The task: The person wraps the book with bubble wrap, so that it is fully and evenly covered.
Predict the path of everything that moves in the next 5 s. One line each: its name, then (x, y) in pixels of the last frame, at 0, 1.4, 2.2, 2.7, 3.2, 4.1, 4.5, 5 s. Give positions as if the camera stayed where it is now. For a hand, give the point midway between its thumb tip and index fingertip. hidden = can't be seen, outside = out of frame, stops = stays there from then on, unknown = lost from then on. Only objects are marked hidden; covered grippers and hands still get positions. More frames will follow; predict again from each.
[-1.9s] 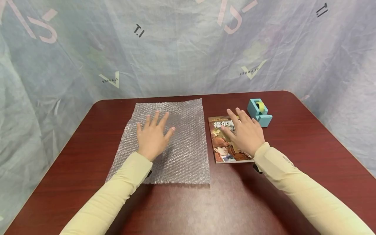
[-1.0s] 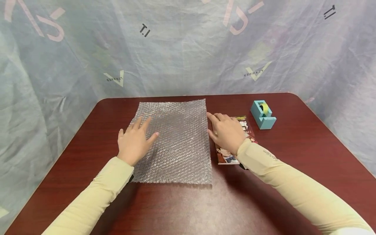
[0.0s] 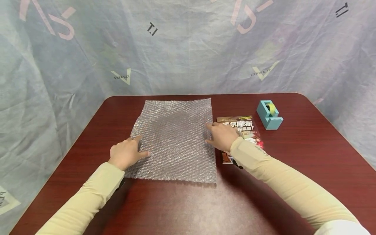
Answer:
left hand: (145, 147) (146, 151) (142, 152) (143, 152) (151, 147) (181, 129) (201, 130) (210, 129)
right hand: (206, 134) (208, 140) (208, 140) (209, 140) (214, 135) (239, 126) (247, 124) (252, 124)

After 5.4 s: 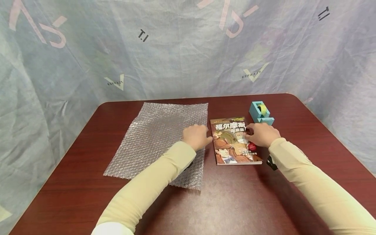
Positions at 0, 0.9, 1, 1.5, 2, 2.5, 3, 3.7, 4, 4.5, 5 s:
brown illustrated book: (234, 140) (234, 140) (234, 140) (234, 140) (234, 140) (234, 140) (235, 139) (232, 137) (232, 135) (231, 131) (229, 131)
left hand: (209, 137) (216, 137) (216, 138) (219, 140) (220, 138) (221, 134) (224, 136) (224, 132) (221, 129) (218, 126) (217, 130)

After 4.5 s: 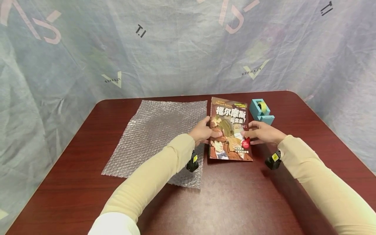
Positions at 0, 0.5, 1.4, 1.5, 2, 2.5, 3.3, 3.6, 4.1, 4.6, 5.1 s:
brown illustrated book: (230, 130) (229, 130) (219, 129) (215, 128) (197, 127) (181, 128) (166, 132) (165, 133) (166, 135) (166, 136) (171, 136)
left hand: (218, 125) (216, 128) (206, 127) (202, 127) (184, 125) (169, 126) (155, 132) (153, 133) (150, 136) (152, 140) (157, 140)
right hand: (244, 132) (243, 132) (235, 127) (232, 126) (213, 125) (198, 123) (183, 131) (180, 137) (182, 132) (180, 135) (186, 135)

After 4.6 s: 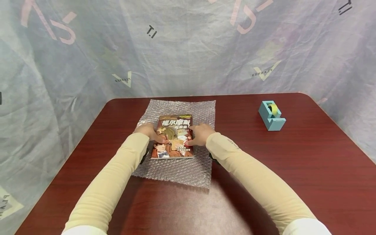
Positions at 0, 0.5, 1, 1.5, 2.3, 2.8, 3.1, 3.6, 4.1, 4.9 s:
clear bubble wrap sheet: (174, 140) (179, 141) (189, 142) (200, 143) (208, 144) stops
brown illustrated book: (174, 136) (179, 136) (189, 137) (199, 138) (208, 139) stops
left hand: (160, 140) (165, 140) (175, 138) (184, 137) (193, 134) (196, 133) (195, 133) (197, 134) (197, 149) (191, 166)
right hand: (188, 135) (194, 136) (205, 137) (215, 139) (225, 141) (228, 141) (227, 140) (228, 140) (226, 154) (234, 166)

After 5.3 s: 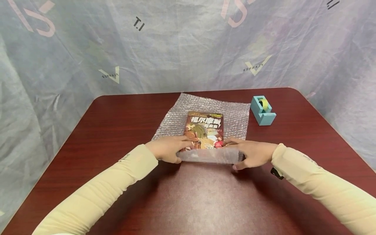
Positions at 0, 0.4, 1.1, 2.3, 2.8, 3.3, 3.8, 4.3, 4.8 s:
clear bubble wrap sheet: (203, 132) (203, 131) (203, 130) (203, 130) (203, 130) (200, 129) (195, 129) stops
left hand: (188, 155) (191, 143) (195, 151) (217, 153) (217, 153) (217, 153) (216, 154) (216, 155) (211, 152)
right hand: (225, 157) (228, 150) (219, 142) (244, 130) (238, 140) (230, 132) (219, 135) (216, 137) (214, 136)

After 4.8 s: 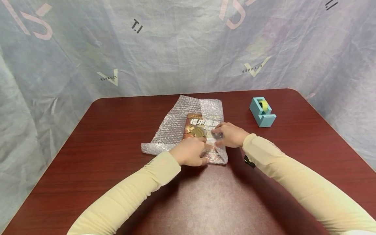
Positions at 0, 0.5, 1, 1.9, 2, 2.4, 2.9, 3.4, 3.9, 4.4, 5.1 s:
clear bubble wrap sheet: (194, 131) (194, 131) (194, 131) (194, 131) (193, 131) (193, 130) (193, 130) (193, 130) (193, 130) (196, 130) (203, 131)
left hand: (211, 155) (211, 155) (210, 156) (190, 140) (181, 137) (154, 144) (157, 149) (155, 145) (153, 151) (161, 141) (190, 140)

